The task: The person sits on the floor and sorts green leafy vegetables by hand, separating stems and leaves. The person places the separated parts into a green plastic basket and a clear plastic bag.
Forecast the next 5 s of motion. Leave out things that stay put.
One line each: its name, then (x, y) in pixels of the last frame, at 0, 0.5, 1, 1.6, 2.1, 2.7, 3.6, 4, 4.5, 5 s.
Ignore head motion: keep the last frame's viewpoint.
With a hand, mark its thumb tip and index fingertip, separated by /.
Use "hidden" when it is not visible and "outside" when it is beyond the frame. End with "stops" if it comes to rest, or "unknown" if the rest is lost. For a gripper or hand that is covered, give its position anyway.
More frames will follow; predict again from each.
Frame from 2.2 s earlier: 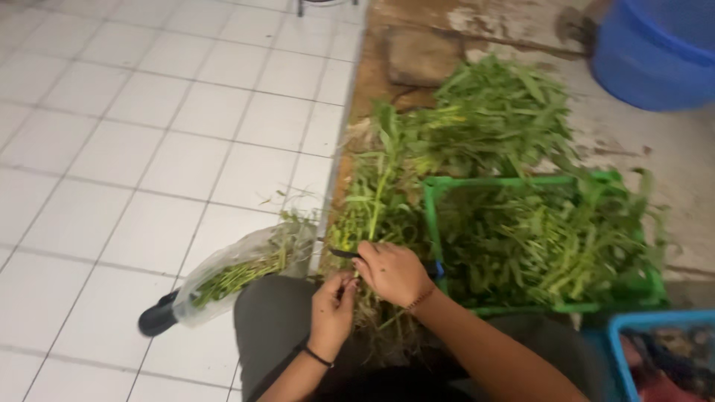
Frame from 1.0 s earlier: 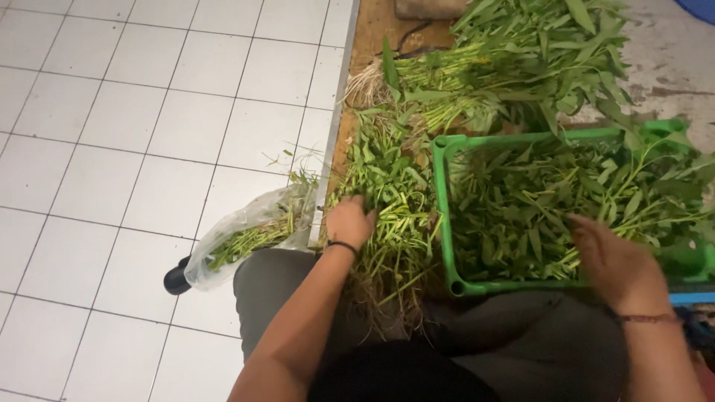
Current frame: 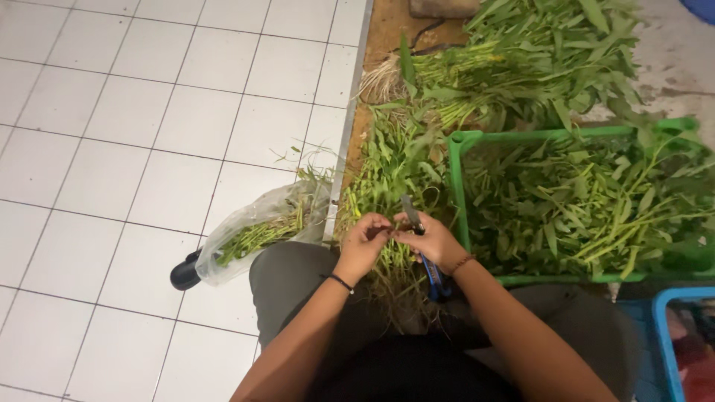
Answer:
knife with blue and black handle: (423, 246) (390, 219) (436, 242) (446, 260) (433, 243) (426, 238) (418, 234) (448, 240) (433, 250) (440, 239)
leafy green stalk: hidden (392, 186) (409, 197) (419, 203) (434, 208) (662, 182) hidden hidden hidden hidden
leafy green stalk: hidden hidden hidden hidden hidden hidden (408, 200) (431, 215) (415, 199) (425, 198)
left hand: (385, 231)/(384, 225) (365, 236)/(362, 231) (399, 242)/(401, 238) (388, 247)/(392, 243) (388, 273)/(395, 263) (362, 242)/(362, 235) (375, 226)/(371, 221) (375, 224)/(372, 220) (404, 245)/(405, 233) (391, 248)/(395, 236)
right hand: (398, 234)/(398, 226) (381, 230)/(390, 228) (429, 213)/(422, 208) (395, 241)/(398, 235) (403, 245)/(407, 235) (639, 233)/(656, 211) (403, 241)/(411, 243) (428, 253)/(428, 252) (413, 245)/(410, 242) (422, 228)/(419, 229)

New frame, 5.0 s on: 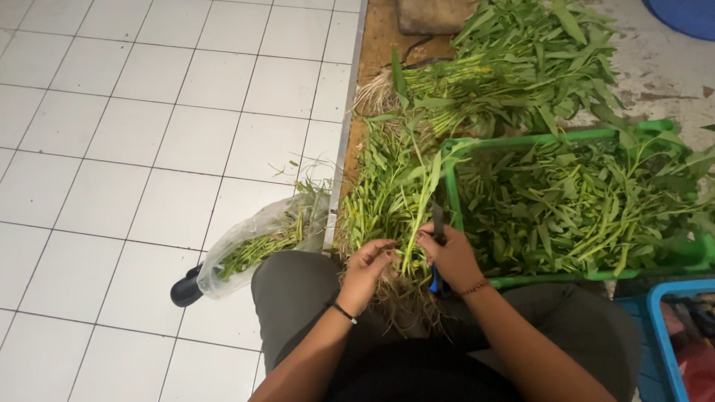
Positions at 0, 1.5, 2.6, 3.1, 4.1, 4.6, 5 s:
knife with blue and black handle: (438, 246) (503, 255) (593, 233) (532, 230) (435, 224) (438, 233) (430, 247)
leafy green stalk: (422, 207) (463, 198) (618, 192) hidden hidden hidden hidden
leafy green stalk: hidden hidden hidden (400, 207) (435, 190) (400, 177) (396, 173)
left hand: (390, 257)/(394, 245) (344, 272)/(353, 266) (371, 242)/(355, 217) (368, 237)/(359, 220) (387, 249)/(388, 243) (369, 235)/(375, 236) (373, 245)/(371, 239)
right hand: (420, 235)/(417, 236) (495, 227)/(482, 230) (569, 228)/(563, 223) (389, 245)/(401, 253) (419, 222)/(416, 231) (421, 231)/(417, 228) (399, 238)/(395, 236)

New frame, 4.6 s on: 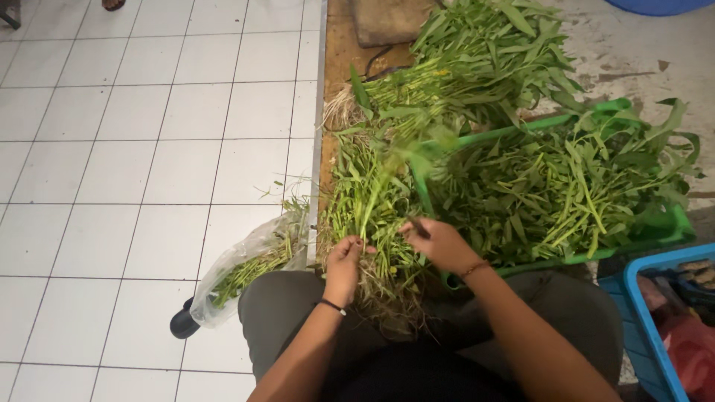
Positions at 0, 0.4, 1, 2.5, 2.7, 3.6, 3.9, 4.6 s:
knife with blue and black handle: (425, 234) (418, 249) (405, 274) (397, 259) (434, 234) hidden hidden hidden
leafy green stalk: (382, 184) (377, 181) (408, 216) (395, 215) (427, 190) (590, 168) hidden hidden
leafy green stalk: hidden hidden hidden hidden hidden (374, 213) (416, 202) (439, 215)
left hand: (359, 244)/(364, 245) (364, 254)/(361, 248) (364, 262)/(360, 243) (351, 262)/(353, 265) (360, 271)/(365, 267) (369, 254)/(366, 251) (377, 254)/(376, 248) (385, 254)/(391, 245)
right hand: (407, 234)/(404, 232) (387, 244)/(383, 243) (374, 278)/(374, 245) (355, 254)/(371, 252) (392, 232)/(406, 229) (602, 206)/(588, 185) (480, 242)/(462, 221) (434, 225)/(417, 216)

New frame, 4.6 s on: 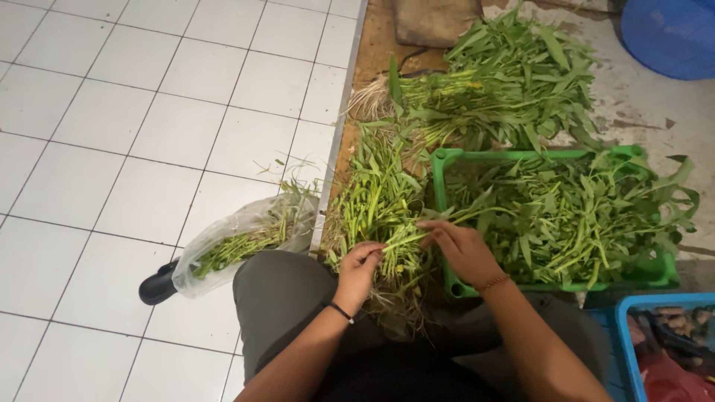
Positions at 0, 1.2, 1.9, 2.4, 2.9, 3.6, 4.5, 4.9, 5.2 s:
leafy green stalk: (441, 223) (427, 226) (426, 228) (487, 239) outside (645, 202) hidden hidden hidden
small leafy green sprig: hidden hidden hidden (394, 242) (388, 236) (420, 247) (526, 210) hidden hidden
left hand: (377, 253)/(384, 245) (383, 264)/(383, 259) (386, 268)/(388, 263) (359, 262)/(360, 258) (357, 262)/(357, 262) (382, 267)/(378, 264) (394, 276)/(384, 266) (353, 228)/(345, 227) (346, 221)/(341, 216)
right hand: (435, 232)/(419, 221) (404, 255)/(396, 247) (399, 263)/(399, 257) (553, 257)/(520, 262) (669, 230)/(662, 222) (393, 265)/(388, 251) (533, 245)/(536, 235) (606, 241)/(613, 220) (581, 244)/(582, 217)

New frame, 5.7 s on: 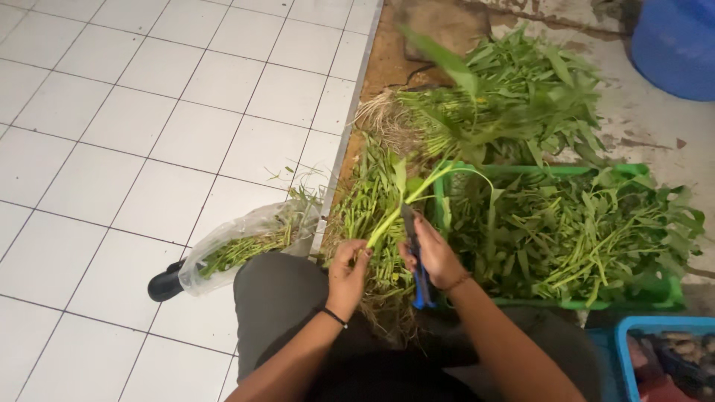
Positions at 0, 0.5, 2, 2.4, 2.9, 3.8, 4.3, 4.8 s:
knife with blue and black handle: (416, 257) (445, 256) (477, 303) (645, 257) hidden hidden (389, 244) hidden
long leafy green stalk: (422, 184) (395, 152) (438, 220) (659, 208) hidden hidden hidden hidden
long thick leafy stalk: hidden hidden (378, 202) (377, 204) (401, 173) (411, 178) (425, 190) (434, 200)
left hand: (367, 253)/(366, 245) (366, 249)/(363, 241) (386, 281)/(386, 277) (359, 263)/(352, 261) (352, 263)/(348, 258) (379, 260)/(374, 253) (382, 265)/(380, 257) (384, 269)/(382, 263)
right hand: (419, 224)/(400, 215) (424, 237)/(426, 243) (421, 263)/(426, 264) (627, 241)/(628, 237) (564, 246)/(560, 228) (402, 272)/(394, 252) (396, 256)/(386, 239) (388, 254)/(394, 250)

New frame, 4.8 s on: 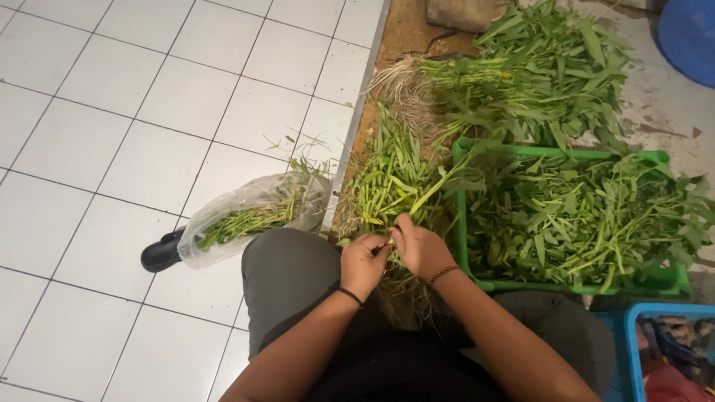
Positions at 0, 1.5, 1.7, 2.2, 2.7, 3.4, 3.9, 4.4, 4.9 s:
knife with blue and black handle: hidden hidden hidden hidden hidden hidden (437, 251) (437, 234) (442, 235)
pile of cut stems and roots: (393, 192) (393, 192) (393, 192) (391, 211) (388, 214) (384, 203) (384, 204) stops
long thick leafy stalk: (447, 179) (524, 185) (713, 156) (632, 225) (641, 224) stops
thick green stalk with few leaves: hidden hidden hidden hidden hidden hidden (404, 211) (447, 163) (409, 168)
left hand: (388, 246)/(386, 240) (355, 241)/(343, 219) (364, 243)/(343, 213) (374, 231)/(349, 182) (343, 211)/(325, 187) (348, 214)/(337, 198) (351, 214)/(344, 198) (351, 204)/(323, 173) (397, 201)/(401, 192)
right hand: (393, 231)/(399, 228) (596, 213)/(566, 222) (714, 235)/(695, 221) (600, 264)/(612, 244) (478, 244)/(467, 241) (405, 201)/(418, 194) (409, 209)/(429, 193) (415, 223)/(422, 224) (428, 209)/(430, 207)

